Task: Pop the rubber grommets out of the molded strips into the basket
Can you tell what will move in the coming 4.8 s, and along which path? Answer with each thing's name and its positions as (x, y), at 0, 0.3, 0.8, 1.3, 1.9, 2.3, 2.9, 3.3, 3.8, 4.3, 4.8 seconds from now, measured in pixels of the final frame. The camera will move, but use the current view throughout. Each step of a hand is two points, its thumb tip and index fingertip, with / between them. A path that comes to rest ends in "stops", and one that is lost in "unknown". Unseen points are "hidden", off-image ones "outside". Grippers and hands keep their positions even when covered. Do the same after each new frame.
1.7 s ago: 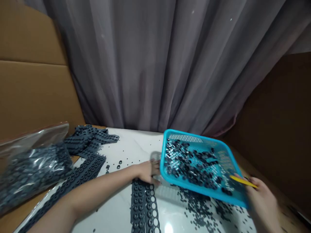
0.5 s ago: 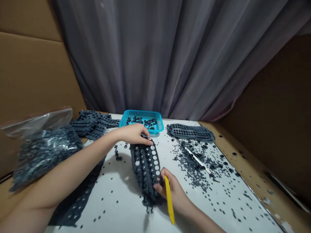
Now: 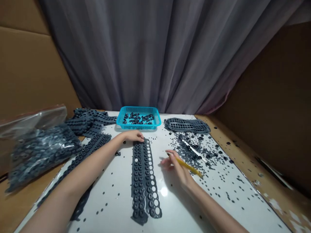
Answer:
yellow craft knife: (166, 153) (165, 141) (161, 141) (161, 141) (160, 139) stops
left hand: (145, 142)/(144, 142) (146, 141)/(146, 141) (143, 141)/(146, 140) (144, 142)/(146, 141) (145, 143)/(147, 141) (144, 143)/(144, 145) (145, 143)/(146, 142) (144, 143)/(144, 144) (144, 141)/(143, 144) (145, 139)/(144, 142) (144, 135)/(142, 138)

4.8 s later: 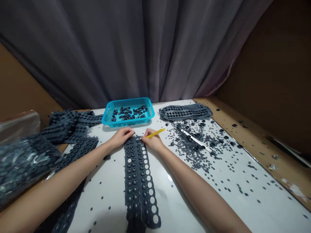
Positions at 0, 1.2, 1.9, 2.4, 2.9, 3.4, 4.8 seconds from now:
yellow craft knife: (155, 133) (155, 133) (156, 150) (149, 153) (146, 155) (155, 155) (189, 218)
small black rubber grommet: hidden (132, 142) (130, 129) (128, 133) (129, 135) (128, 138) hidden
left hand: (135, 132)/(134, 136) (130, 142)/(135, 146) (126, 125)/(134, 132) (126, 128)/(132, 136) (127, 129)/(134, 136) (126, 130)/(132, 138) (143, 230)/(147, 224)
right hand: (143, 138)/(146, 138) (143, 138)/(146, 138) (135, 135)/(149, 135) (134, 138)/(144, 141) (131, 140)/(142, 139) (132, 137)/(146, 133) (167, 222)/(165, 223)

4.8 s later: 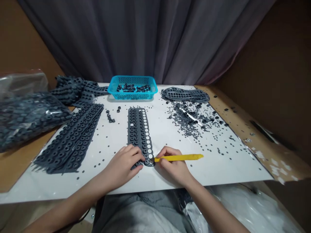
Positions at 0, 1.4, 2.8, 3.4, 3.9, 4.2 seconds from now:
yellow craft knife: (178, 158) (173, 165) (173, 162) (180, 163) (175, 170) (187, 128)
left hand: (141, 165)/(145, 162) (147, 162)/(146, 163) (145, 151)/(145, 154) (142, 149)/(144, 155) (149, 152)/(151, 149) (142, 154)/(143, 153)
right hand: (161, 161)/(159, 161) (159, 162)/(162, 169) (158, 160)/(162, 168) (160, 156)/(159, 154) (156, 152)/(167, 153) (178, 121)/(182, 119)

